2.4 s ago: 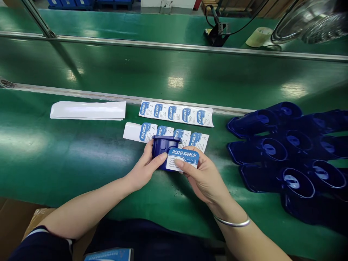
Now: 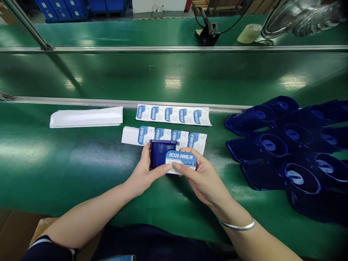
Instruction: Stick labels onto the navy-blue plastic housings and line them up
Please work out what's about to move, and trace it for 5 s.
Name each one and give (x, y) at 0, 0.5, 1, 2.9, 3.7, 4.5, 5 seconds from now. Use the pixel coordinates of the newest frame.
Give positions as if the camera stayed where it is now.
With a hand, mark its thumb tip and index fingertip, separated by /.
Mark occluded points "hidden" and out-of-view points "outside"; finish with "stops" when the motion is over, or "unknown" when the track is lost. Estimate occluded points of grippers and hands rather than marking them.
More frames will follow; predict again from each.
navy-blue plastic housing: (163, 155) (161, 159) (157, 160) (174, 167) (173, 167) (167, 174) (170, 166)
blue and white label: (181, 162) (175, 159) (175, 161) (171, 167) (170, 162) (160, 176) (165, 168)
left hand: (172, 164)/(161, 140) (171, 175)/(157, 146) (171, 172)/(162, 146) (161, 150)/(185, 170) (169, 159)/(168, 157) (166, 154)/(169, 157) (180, 180)/(171, 152)

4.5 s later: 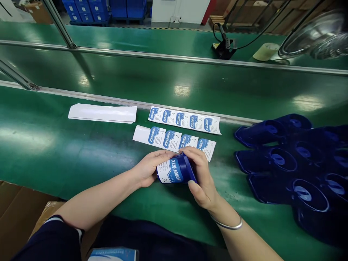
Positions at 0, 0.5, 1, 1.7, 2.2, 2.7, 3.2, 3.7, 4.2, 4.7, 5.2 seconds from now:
navy-blue plastic housing: (177, 169) (180, 163) (177, 171) (179, 166) (185, 161) (117, 155) (40, 142) stops
navy-blue plastic housing: (265, 159) (265, 159) (265, 159) (265, 159) (265, 159) (265, 159) (265, 159) (265, 159) (263, 151) (268, 136) (157, 145)
blue and white label: (170, 170) (175, 164) (172, 174) (174, 168) (180, 160) (119, 149) (44, 136) stops
blue and white label: (157, 136) (157, 136) (157, 136) (157, 136) (157, 136) (157, 136) (157, 136) (157, 136) (344, 101) outside (207, 153)
left hand: (176, 152)/(178, 156) (188, 177)/(181, 151) (186, 165)/(183, 159) (187, 183)/(182, 156) (186, 176)/(182, 150) (121, 160)/(114, 143) (110, 141)/(102, 122) (150, 148)/(146, 130) (151, 145)/(143, 125) (176, 157)/(176, 144) (162, 144)/(163, 135)
right hand: (190, 181)/(183, 152) (196, 166)/(188, 146) (189, 178)/(182, 153) (189, 160)/(180, 146) (202, 147)/(189, 141) unknown

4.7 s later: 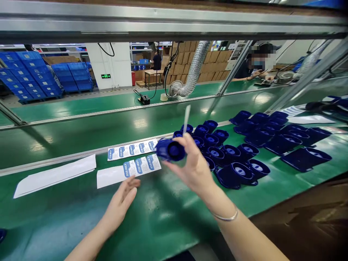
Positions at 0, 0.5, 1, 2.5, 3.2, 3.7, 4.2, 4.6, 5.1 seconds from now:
navy-blue plastic housing: (171, 149) (124, 184) (129, 186) (133, 187) (133, 187) (133, 188) (133, 188) (133, 189) (130, 190)
blue and white label: (186, 119) (142, 173) (145, 182) (141, 185) (141, 185) (140, 185) (141, 186) (142, 185) (138, 187)
left hand: (132, 186)/(134, 176) (122, 180)/(124, 173) (123, 182)/(127, 176) (128, 185)/(127, 174) (129, 184)/(127, 174) (136, 191)/(128, 175) (136, 191)/(128, 175) (136, 192)/(127, 175) (132, 187)/(126, 179)
right hand: (166, 162)/(180, 140) (144, 174)/(149, 170) (144, 181)/(147, 181) (136, 186)/(139, 180) (136, 186)/(139, 181) (136, 185)/(138, 179) (136, 185)/(138, 180) (136, 184)/(138, 178) (135, 184)/(136, 181)

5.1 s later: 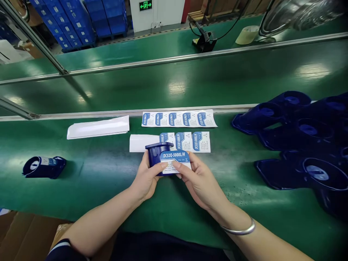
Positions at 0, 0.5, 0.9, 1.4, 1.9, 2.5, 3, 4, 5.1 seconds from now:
navy-blue plastic housing: (159, 158) (160, 155) (169, 158) (181, 171) (176, 172) (169, 167) (158, 185) (152, 186) (158, 173)
blue and white label: (175, 162) (175, 159) (180, 168) (176, 175) (171, 170) (168, 163) (159, 182) (157, 184) (162, 171)
left hand: (168, 162)/(159, 147) (164, 160)/(158, 145) (170, 170)/(163, 147) (166, 176)/(169, 157) (161, 154)/(186, 169) (173, 164)/(171, 159) (167, 157)/(170, 162) (167, 159)/(171, 164) (183, 180)/(175, 161)
right hand: (174, 160)/(173, 155) (185, 156)/(186, 149) (190, 160)/(196, 176) (181, 160)/(184, 168) (190, 153)/(176, 141) (186, 153)/(180, 143) (181, 192)/(174, 157) (179, 192)/(172, 161) (182, 163)/(173, 151)

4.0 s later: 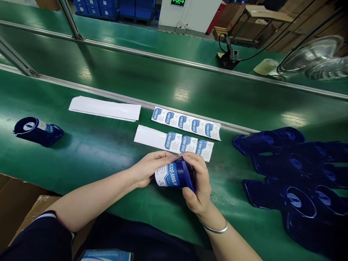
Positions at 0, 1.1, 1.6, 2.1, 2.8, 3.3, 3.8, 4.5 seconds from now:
navy-blue plastic housing: (175, 174) (175, 164) (117, 162) (48, 142) (49, 135) stops
navy-blue plastic housing: (279, 196) (279, 196) (279, 196) (279, 196) (279, 196) (270, 184) (188, 156) (165, 156)
blue and white label: (167, 175) (170, 165) (109, 149) (55, 135) hidden hidden (54, 128) (54, 128)
blue and white label: (173, 141) (173, 141) (173, 141) (173, 141) (173, 141) (306, 160) (220, 157) (192, 171)
left hand: (179, 154)/(176, 160) (187, 178)/(180, 159) (127, 167)/(117, 149) (54, 143)/(42, 126) (159, 153)/(161, 133) (165, 150)/(163, 127) (188, 141)/(192, 144) (172, 151)/(168, 141)
right hand: (184, 187)/(184, 157) (189, 162)/(180, 149) (195, 156)/(182, 152) (199, 152)/(189, 146) (193, 148)/(190, 148) (269, 178)/(336, 178) (194, 183)/(267, 175) (196, 166)/(200, 163)

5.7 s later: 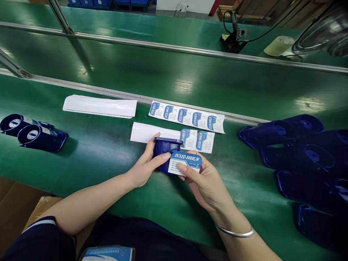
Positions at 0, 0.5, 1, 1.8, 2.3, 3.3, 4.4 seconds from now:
navy-blue plastic housing: (165, 153) (165, 153) (166, 153) (165, 153) (165, 152) (166, 163) (177, 162)
blue and white label: (185, 163) (185, 164) (184, 164) (176, 164) (174, 160) (150, 166) (165, 158)
left hand: (169, 152)/(160, 131) (170, 153)/(162, 133) (177, 167)/(161, 133) (176, 165)/(161, 133) (178, 169)/(158, 133) (170, 166)/(174, 151) (181, 171)/(177, 157)
right hand: (178, 164)/(183, 161) (178, 163)/(183, 161) (179, 162)/(183, 160) (180, 161)/(182, 159) (183, 156)/(181, 153) (188, 162)/(194, 181) (196, 152)/(191, 139)

